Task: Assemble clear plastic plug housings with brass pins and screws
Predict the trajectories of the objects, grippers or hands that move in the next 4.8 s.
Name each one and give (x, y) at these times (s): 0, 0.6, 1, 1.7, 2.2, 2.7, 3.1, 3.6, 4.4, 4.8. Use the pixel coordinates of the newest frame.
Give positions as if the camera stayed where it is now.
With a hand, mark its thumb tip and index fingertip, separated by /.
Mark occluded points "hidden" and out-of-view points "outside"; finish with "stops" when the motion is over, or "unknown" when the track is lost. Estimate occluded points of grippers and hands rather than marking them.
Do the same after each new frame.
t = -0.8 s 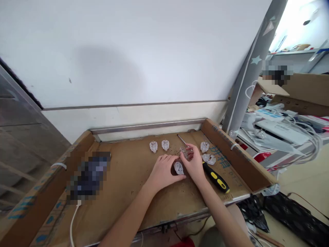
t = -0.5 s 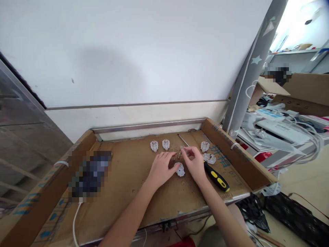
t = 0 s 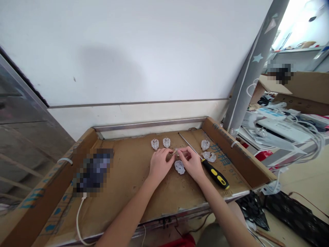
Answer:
black and yellow screwdriver: (206, 164) (206, 164) (206, 164) (206, 164) (206, 164) (204, 164) (221, 161) (222, 172) (214, 180) (221, 177)
whitish plastic plug housing: (179, 167) (179, 167) (179, 167) (175, 165) (170, 161) (177, 169) (180, 171) stops
clear plastic plug cover: (178, 154) (187, 150) (187, 155) (175, 160) (171, 160) (179, 168) (182, 170) stops
left hand: (174, 155)/(173, 154) (170, 153)/(170, 152) (170, 154)/(171, 152) (176, 162)/(176, 158) (173, 162)/(177, 156) (183, 170)/(184, 169) (188, 176)/(185, 172) (186, 173)/(186, 172) (189, 176)/(186, 172) (189, 176)/(187, 171)
right hand: (179, 152)/(179, 152) (191, 146)/(193, 143) (183, 151)/(186, 151) (179, 154)/(184, 157) (175, 156)/(180, 163) (212, 182)/(215, 169) (257, 141)/(250, 143) (283, 151)/(257, 151) (264, 168)/(259, 166) (264, 162)/(257, 164)

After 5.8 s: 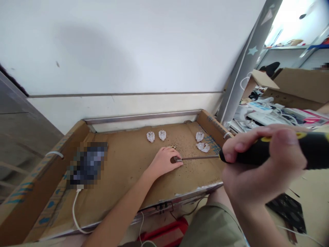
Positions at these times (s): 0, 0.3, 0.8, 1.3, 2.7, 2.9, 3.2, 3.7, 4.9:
black and yellow screwdriver: (225, 156) (222, 157) (221, 154) (221, 149) (193, 128) (190, 128) (187, 126) (203, 124) (210, 135)
right hand: (280, 129)/(265, 138) (269, 130)/(253, 137) (272, 125)/(257, 134) (271, 118)/(252, 130) (247, 87)/(196, 109) unknown

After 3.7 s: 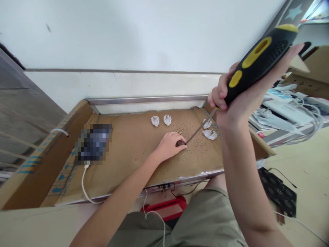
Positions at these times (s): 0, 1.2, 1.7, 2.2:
black and yellow screwdriver: (220, 104) (231, 114) (225, 99) (223, 99)
right hand: (294, 44)/(230, 75) (251, 48)/(233, 74) outside/(259, 46) (289, 19)/(246, 57)

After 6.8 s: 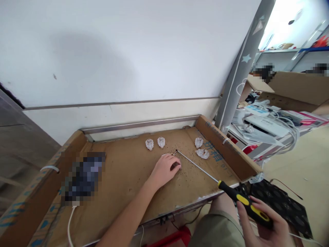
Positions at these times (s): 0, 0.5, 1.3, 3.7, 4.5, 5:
black and yellow screwdriver: (225, 187) (213, 181) (205, 170) (206, 169) (206, 169) (203, 166)
whitish plastic plug housing: (174, 166) (168, 161) (167, 160) (162, 156) (164, 158) (169, 157)
left hand: (180, 166)/(181, 166) (166, 151)/(166, 152) (167, 155)/(167, 156) (166, 160)/(165, 152) (167, 160)/(167, 154) (172, 156)/(175, 155)
right hand: (236, 206)/(253, 203) (219, 199)/(227, 192) (210, 181)/(210, 172) unknown

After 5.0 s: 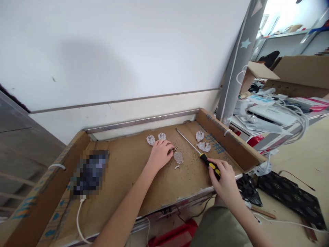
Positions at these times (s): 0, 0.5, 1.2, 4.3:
black and yellow screwdriver: (204, 158) (203, 151) (226, 143) (210, 117)
left hand: (172, 150)/(175, 149) (170, 148)/(172, 147) (176, 170)/(178, 169) (180, 158)/(181, 159)
right hand: (211, 168)/(209, 161) (186, 159)/(184, 153) (242, 135)/(250, 125) (204, 98)/(210, 101)

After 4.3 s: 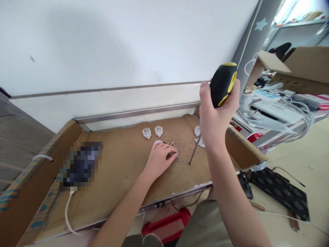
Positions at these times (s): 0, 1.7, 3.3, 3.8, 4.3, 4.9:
black and yellow screwdriver: (212, 111) (208, 113) hidden (213, 115) (236, 125) (223, 125)
right hand: (207, 86)/(214, 91) (198, 88)/(206, 93) unknown

